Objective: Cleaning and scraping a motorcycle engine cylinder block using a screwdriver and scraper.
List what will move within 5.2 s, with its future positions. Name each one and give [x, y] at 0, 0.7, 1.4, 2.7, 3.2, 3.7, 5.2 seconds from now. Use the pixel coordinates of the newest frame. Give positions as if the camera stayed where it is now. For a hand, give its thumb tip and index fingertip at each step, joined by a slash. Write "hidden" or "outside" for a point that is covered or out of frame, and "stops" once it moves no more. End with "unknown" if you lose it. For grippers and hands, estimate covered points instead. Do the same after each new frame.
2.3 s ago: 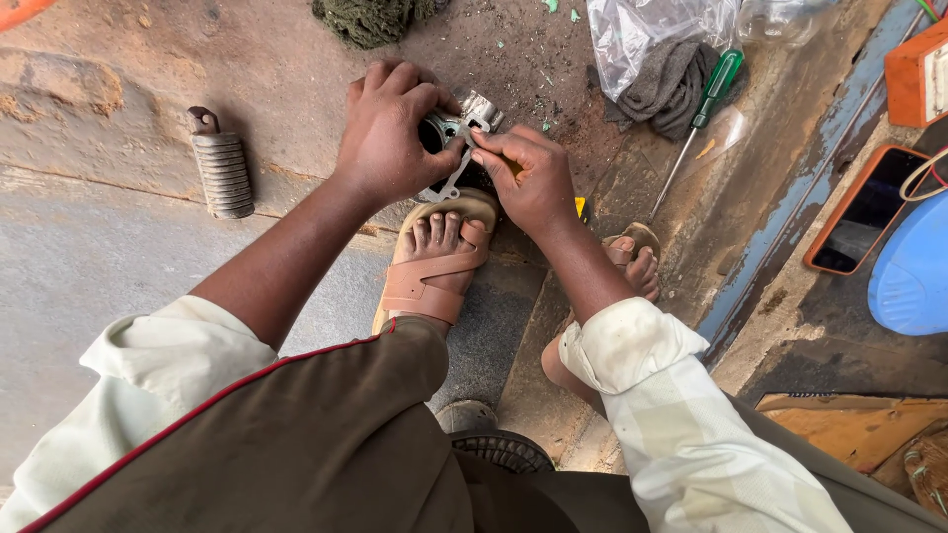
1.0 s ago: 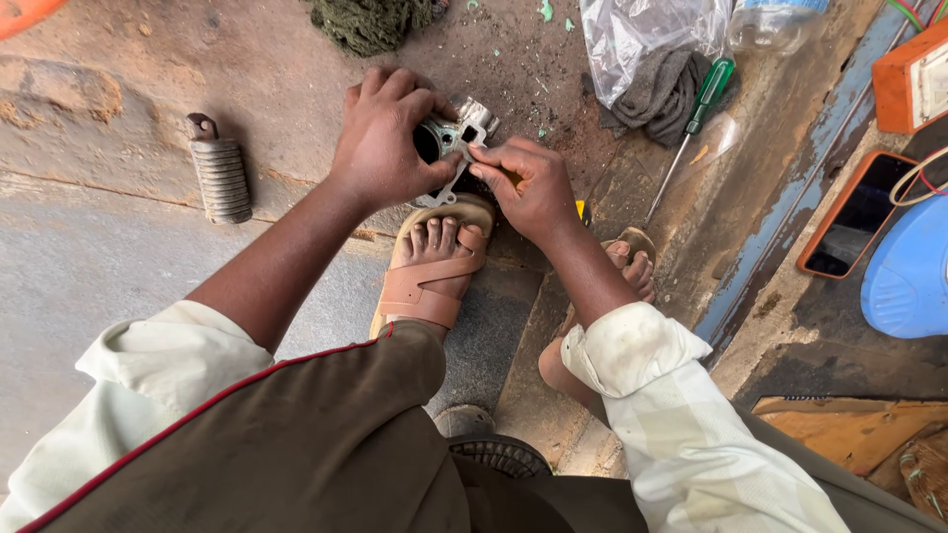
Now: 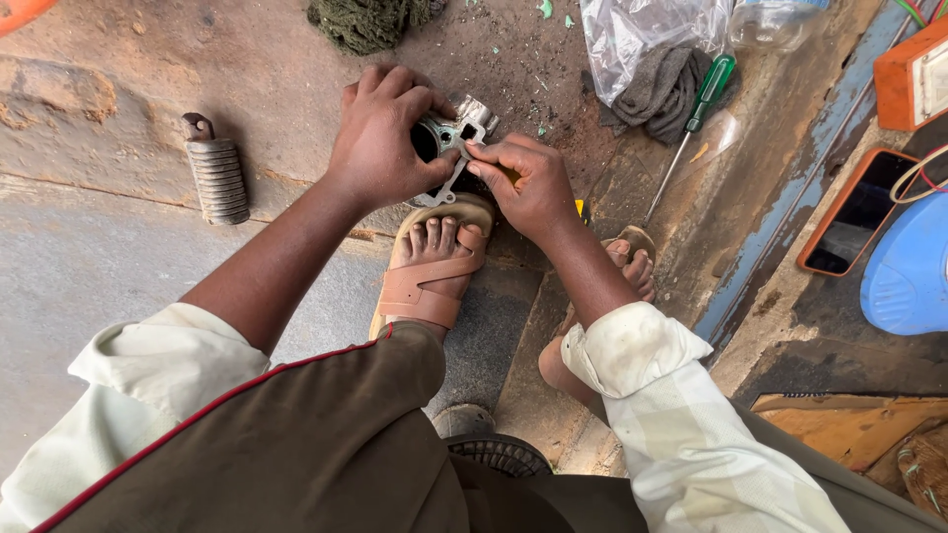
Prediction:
silver engine cylinder block: [446, 142] [447, 137] [447, 127] [444, 107] stops
yellow-handled scraper knife: [512, 176] [507, 171] [506, 161] [503, 146] stops
left hand: [450, 148]/[442, 112] [453, 146]/[444, 112] [449, 131]/[442, 98] [446, 120]/[444, 77] stops
right hand: [472, 163]/[470, 147] [473, 156]/[472, 140] [468, 143]/[469, 128] [466, 128]/[468, 107] stops

